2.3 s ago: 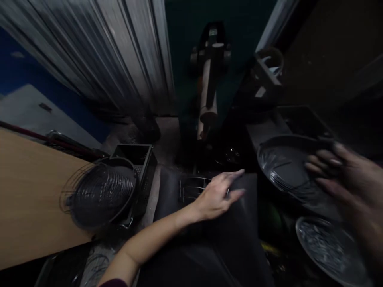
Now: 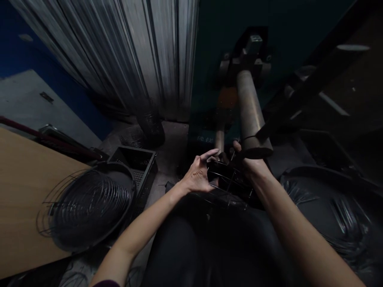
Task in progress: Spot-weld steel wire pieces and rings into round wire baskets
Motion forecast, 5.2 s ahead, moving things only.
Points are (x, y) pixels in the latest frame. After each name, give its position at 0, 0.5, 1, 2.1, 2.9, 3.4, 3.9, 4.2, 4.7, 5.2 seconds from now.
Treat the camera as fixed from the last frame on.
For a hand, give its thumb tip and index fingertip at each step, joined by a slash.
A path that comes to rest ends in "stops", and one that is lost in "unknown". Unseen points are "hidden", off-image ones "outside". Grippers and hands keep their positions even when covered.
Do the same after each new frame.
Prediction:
round wire basket: (230, 183) (230, 184) (222, 186) (228, 191) (221, 180) (217, 179) (236, 217) (241, 282) (221, 258) (221, 260)
curved steel wire: (232, 162) (231, 164) (229, 166) (244, 162) (216, 161) (214, 162) (251, 156) (254, 178) (225, 188) (229, 190)
curved steel wire: hidden hidden hidden (281, 158) (252, 176) (242, 171) (265, 160) (271, 185) (243, 203) (245, 203)
left hand: (217, 180)/(215, 149) (218, 177)/(214, 146) (197, 183)/(183, 156) (226, 200)/(225, 173) (206, 172)/(195, 148) (207, 170)/(198, 145) (231, 253)/(257, 267) (215, 258)/(205, 203) (256, 238)/(249, 216) (256, 221)/(256, 223)

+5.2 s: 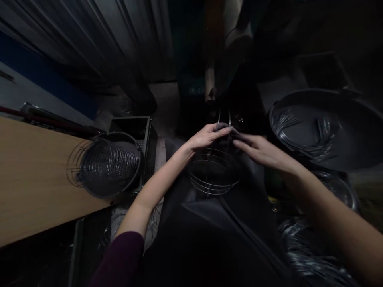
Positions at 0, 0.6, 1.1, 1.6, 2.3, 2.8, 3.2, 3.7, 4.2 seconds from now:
round wire basket: (214, 169) (213, 165) (216, 136) (216, 112) (216, 110) (213, 113) (209, 113) (210, 112) (214, 114)
curved steel wire: (218, 121) (215, 125) (209, 111) hidden hidden hidden hidden hidden hidden
curved steel wire: (230, 121) (222, 125) (226, 92) (223, 87) (221, 87) (231, 89) (229, 89) stops
left hand: (237, 127)/(239, 133) (202, 174)/(203, 155) (207, 143)/(201, 121) (206, 120)/(199, 95) (206, 114)/(198, 86) (201, 114)/(191, 92) (199, 113)/(189, 92) (198, 111)/(187, 87) (199, 119)/(189, 92)
right hand: (227, 140)/(222, 133) (204, 141)/(210, 141) (215, 102)/(222, 101) (219, 77)/(227, 80) (216, 74)/(224, 78) (223, 69)/(230, 76) (214, 69)/(222, 74) (213, 72)/(221, 76) (226, 55)/(233, 62)

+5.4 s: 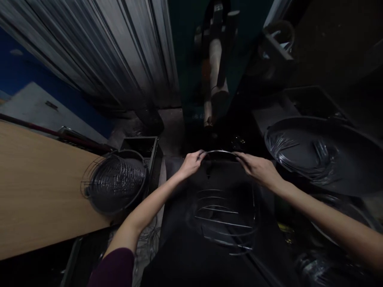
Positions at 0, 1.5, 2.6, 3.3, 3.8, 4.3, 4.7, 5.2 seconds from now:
round wire basket: (225, 214) (220, 193) (214, 187) (198, 177) (202, 183) (197, 157) (189, 144) (188, 141)
short steel wire piece: hidden hidden hidden hidden hidden hidden (255, 170) (217, 129)
left hand: (207, 152)/(208, 157) (203, 127)/(205, 124) (203, 126)/(204, 127) (178, 162)/(181, 169) (179, 168)/(181, 172) (183, 149)/(184, 150) (174, 139)/(179, 146) (173, 139)/(179, 146)
right hand: (238, 159)/(232, 152) (223, 128)/(222, 128) (235, 134)/(236, 142) (300, 180)/(291, 175) (339, 217)/(333, 226) unknown

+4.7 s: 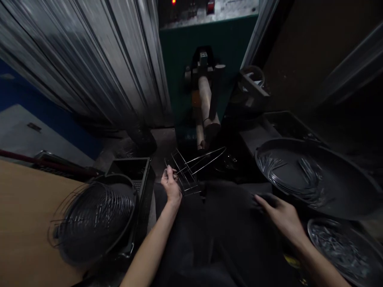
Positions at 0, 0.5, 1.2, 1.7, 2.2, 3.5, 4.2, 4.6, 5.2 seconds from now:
round wire basket: (184, 171) (183, 168) (181, 169) (182, 171) (182, 174) (189, 187) (203, 190) (192, 178) (182, 172)
short steel wire piece: (255, 199) (212, 155) (209, 154) (208, 152) (208, 151) hidden hidden hidden hidden
left hand: (169, 166)/(174, 173) (168, 166)/(174, 172) (166, 164)/(172, 171) (165, 162)/(170, 169) (165, 161)/(169, 168) (163, 173)/(173, 177) (180, 176)/(183, 179) (177, 171)/(179, 171) (166, 169)/(171, 167)
right hand: (256, 197)/(256, 198) (212, 157)/(216, 158) (208, 156)/(213, 157) (208, 155)/(212, 156) (220, 164)/(223, 166) (205, 196)/(204, 194) (340, 252)/(344, 259) unknown

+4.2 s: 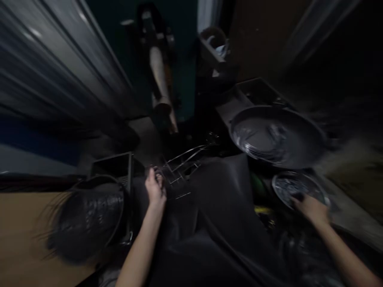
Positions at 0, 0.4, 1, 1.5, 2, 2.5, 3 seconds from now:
round wire basket: (177, 174) (162, 166) (151, 162) (152, 162) (155, 162) (156, 160) (153, 157)
short steel wire piece: hidden hidden (178, 143) (173, 141) (173, 139) (173, 139) (168, 136)
left hand: (151, 167)/(156, 169) (144, 163)/(149, 162) (132, 163)/(140, 160) (132, 159)/(140, 154) (134, 155)/(142, 152) (134, 152)/(142, 149) (130, 149)/(138, 147)

